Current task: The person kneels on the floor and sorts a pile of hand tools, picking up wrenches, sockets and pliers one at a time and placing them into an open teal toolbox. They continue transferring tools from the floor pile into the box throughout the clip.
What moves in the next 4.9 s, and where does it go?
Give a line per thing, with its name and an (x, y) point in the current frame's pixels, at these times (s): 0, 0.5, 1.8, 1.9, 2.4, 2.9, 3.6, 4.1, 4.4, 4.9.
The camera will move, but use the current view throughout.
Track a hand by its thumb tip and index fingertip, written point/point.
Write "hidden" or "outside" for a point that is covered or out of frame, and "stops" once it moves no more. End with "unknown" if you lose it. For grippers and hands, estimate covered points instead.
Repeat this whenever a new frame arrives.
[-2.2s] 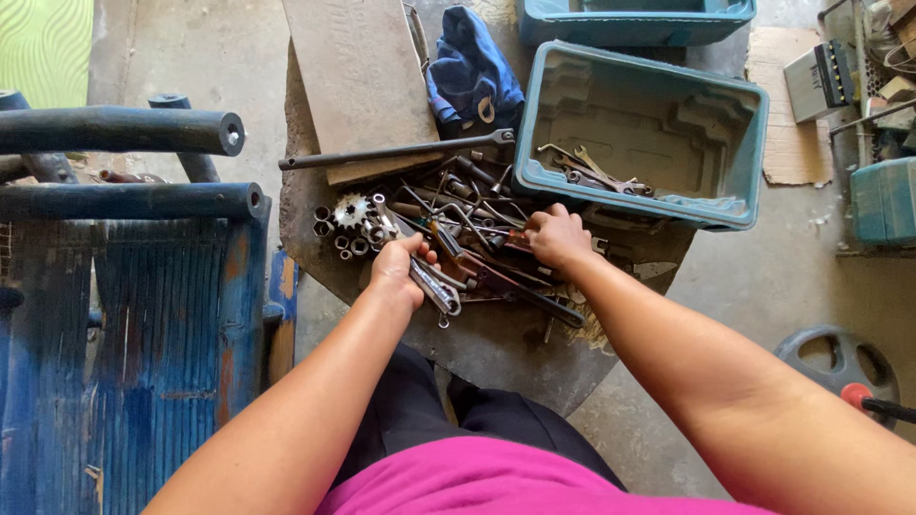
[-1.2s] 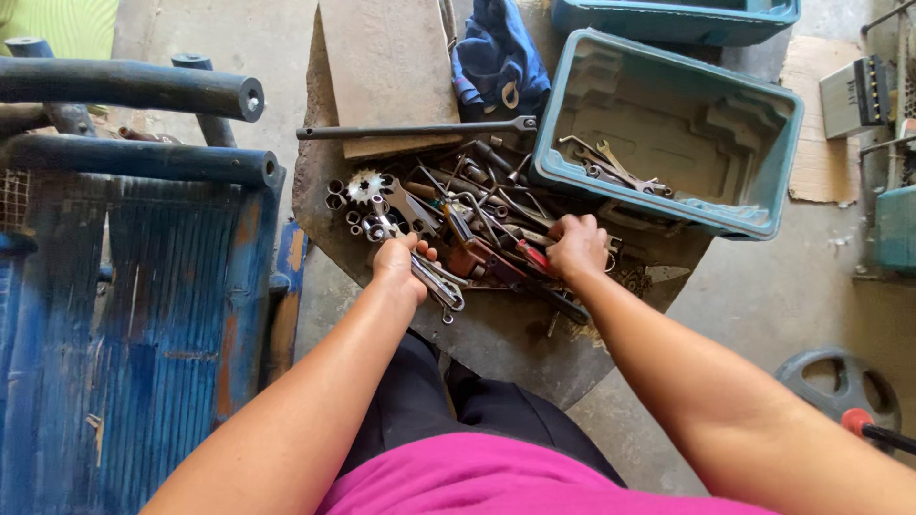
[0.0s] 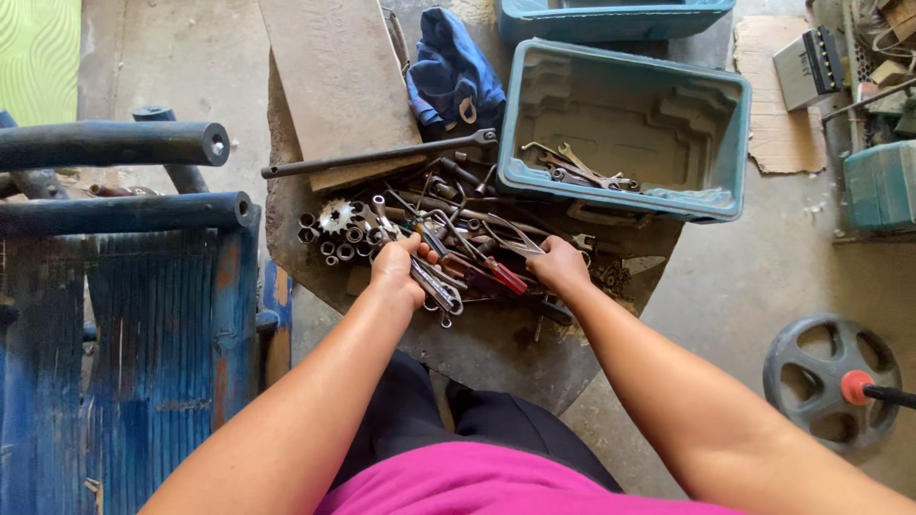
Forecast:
bunch of silver wrenches: (419, 266) (441, 259) (533, 141) (558, 128) (587, 179) (584, 170) (593, 149) stops
silver pliers: (515, 237) (460, 239) (532, 130) (560, 119) (578, 154) (581, 149) (590, 126) stops
red-handled screwdriver: (504, 275) (504, 275) (504, 275) (504, 275) (504, 275) (504, 275) (504, 275) (492, 257) (492, 258) (516, 272)
left hand: (414, 235)/(417, 240) (428, 212)/(449, 229) (539, 150)/(540, 162) (535, 141)/(537, 154) (480, 145)/(491, 158) (483, 153)/(497, 168) (405, 171)/(426, 182) (356, 181)/(382, 185) (356, 180)/(382, 182) (368, 175)/(391, 179)
right hand: (532, 262)/(541, 256) (477, 268)/(469, 255) (546, 189)/(552, 166) (575, 170)/(581, 152) (594, 178)/(592, 152) (612, 180)/(595, 150) (570, 201)/(568, 201) (492, 269)/(501, 251) (500, 259)/(504, 244) (501, 241)/(499, 220)

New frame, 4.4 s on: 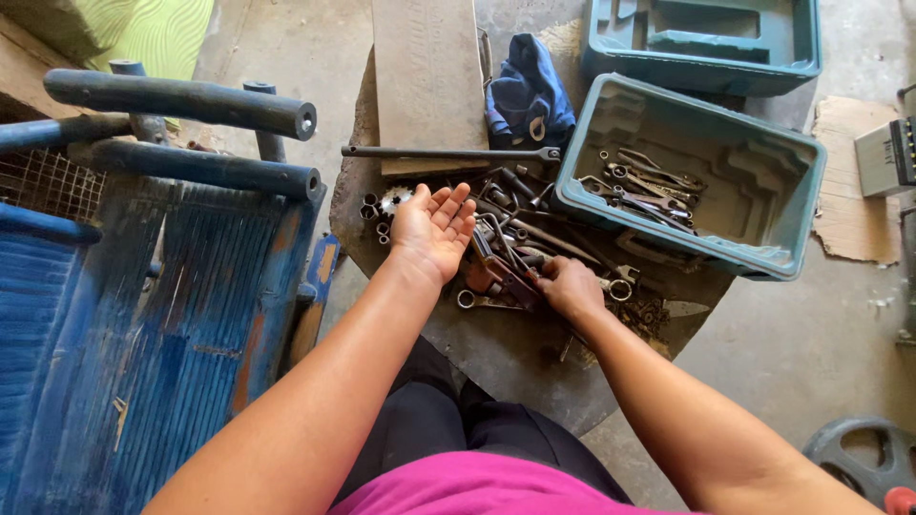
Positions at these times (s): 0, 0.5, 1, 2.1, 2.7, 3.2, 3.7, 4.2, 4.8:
rusty brown pliers: hidden hidden hidden (561, 248) (511, 234) (533, 234) (563, 227) (679, 194) (669, 195)
red-handled screwdriver: (535, 279) (583, 322) stops
left hand: (422, 185)/(445, 191) (434, 182)/(454, 189) (436, 185)/(457, 191) (477, 196)/(473, 210) (501, 212)/(501, 218) (510, 204)/(532, 223) (578, 219)/(583, 227) (552, 212)/(553, 216) (517, 195)/(524, 199)
right hand: (541, 285)/(548, 271) (546, 267)/(547, 247) (529, 253)/(532, 252) (581, 264)/(577, 250) (540, 253)/(538, 238) (586, 255)/(571, 243) (573, 245)/(560, 245) (664, 192)/(662, 204) (684, 197)/(678, 195)

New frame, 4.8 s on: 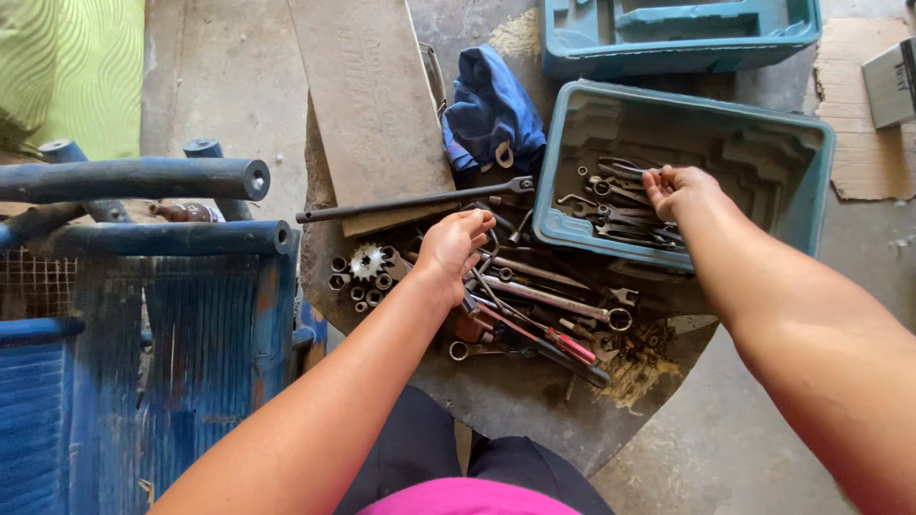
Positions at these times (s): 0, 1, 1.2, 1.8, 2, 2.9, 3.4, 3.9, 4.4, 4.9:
metal tool with teal knob: hidden hidden hidden (435, 267) (435, 267) (435, 267) (444, 257) (467, 244) (507, 281) (507, 281)
left hand: (480, 215)/(490, 214) (417, 237)/(447, 244) (399, 245)/(428, 250) (381, 248)/(412, 250) (381, 248)/(413, 250) (380, 250)/(413, 251) (368, 253)/(401, 254) (411, 247)/(439, 255) (461, 267)/(485, 277) (470, 280)/(492, 290)
right hand: (669, 169)/(662, 168) (541, 295)/(544, 284) (550, 290)/(558, 267) (575, 290)/(565, 280) (580, 294)/(578, 281) (553, 275)/(551, 262) (487, 272)/(493, 264) (510, 270)/(511, 266) (621, 320)/(627, 308) (598, 333)/(652, 323)

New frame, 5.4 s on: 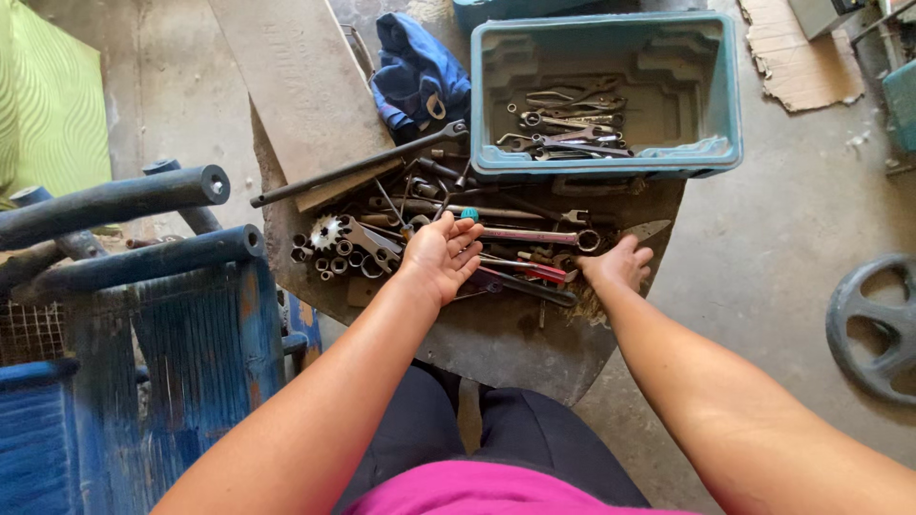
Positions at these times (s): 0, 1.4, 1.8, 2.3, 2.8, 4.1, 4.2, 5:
handful of dark nuts and bolts: hidden (613, 248) (621, 256) (632, 243) (677, 128) (661, 122) stops
left hand: (447, 213)/(473, 221) (533, 228)/(533, 161) stops
right hand: (577, 262)/(629, 241) (591, 267)/(627, 239) (607, 268)/(615, 252) (638, 241)/(645, 229) (676, 129)/(685, 113) (602, 272)/(621, 277) (605, 275)/(621, 280) (595, 301)/(605, 288)

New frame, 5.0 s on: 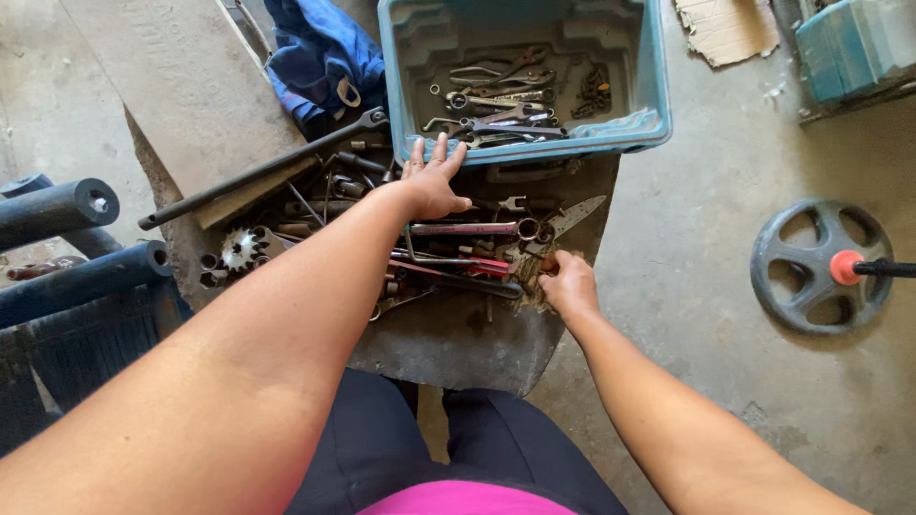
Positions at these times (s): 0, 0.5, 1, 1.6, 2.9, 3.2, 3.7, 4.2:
left hand: (469, 207)/(464, 144) (466, 211)/(461, 147) (466, 213)/(461, 151) (467, 200)/(461, 136) (443, 238)/(473, 160) (440, 237)/(467, 158) (439, 222)/(466, 150) (441, 223)/(461, 152)
right hand: (541, 278)/(550, 263) (582, 200)/(590, 197) (597, 150)/(608, 150) (528, 279)/(540, 273) (543, 274)/(554, 264) (533, 276)/(551, 273) (590, 211)/(588, 216) (626, 111)/(640, 105)

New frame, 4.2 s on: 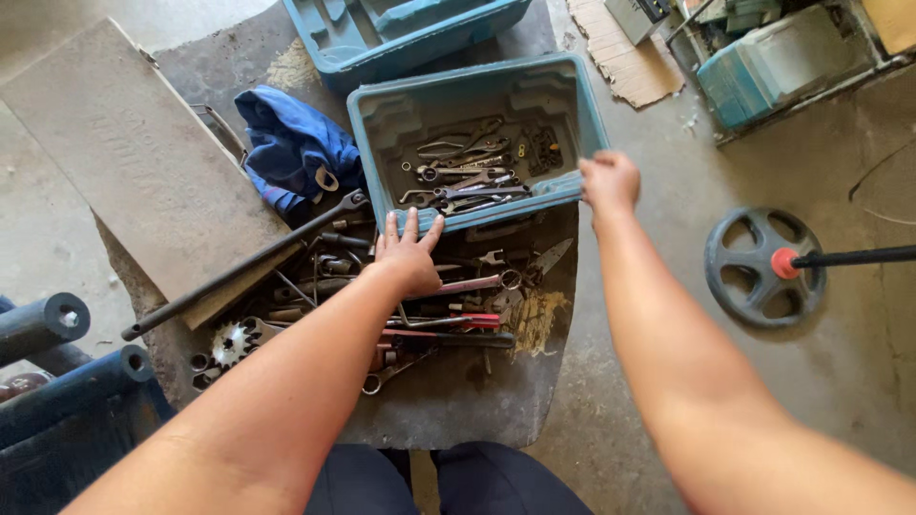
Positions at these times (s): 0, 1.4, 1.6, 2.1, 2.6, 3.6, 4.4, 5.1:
small thin metal pieces: hidden (568, 223) (579, 162) (527, 143) stops
right hand: (580, 162)/(591, 155) (557, 235)/(569, 231) (564, 181)/(580, 171) (530, 266)/(538, 276) (519, 261)/(529, 268) (520, 263)/(526, 263) (515, 263)/(518, 268) (533, 258)/(542, 260)

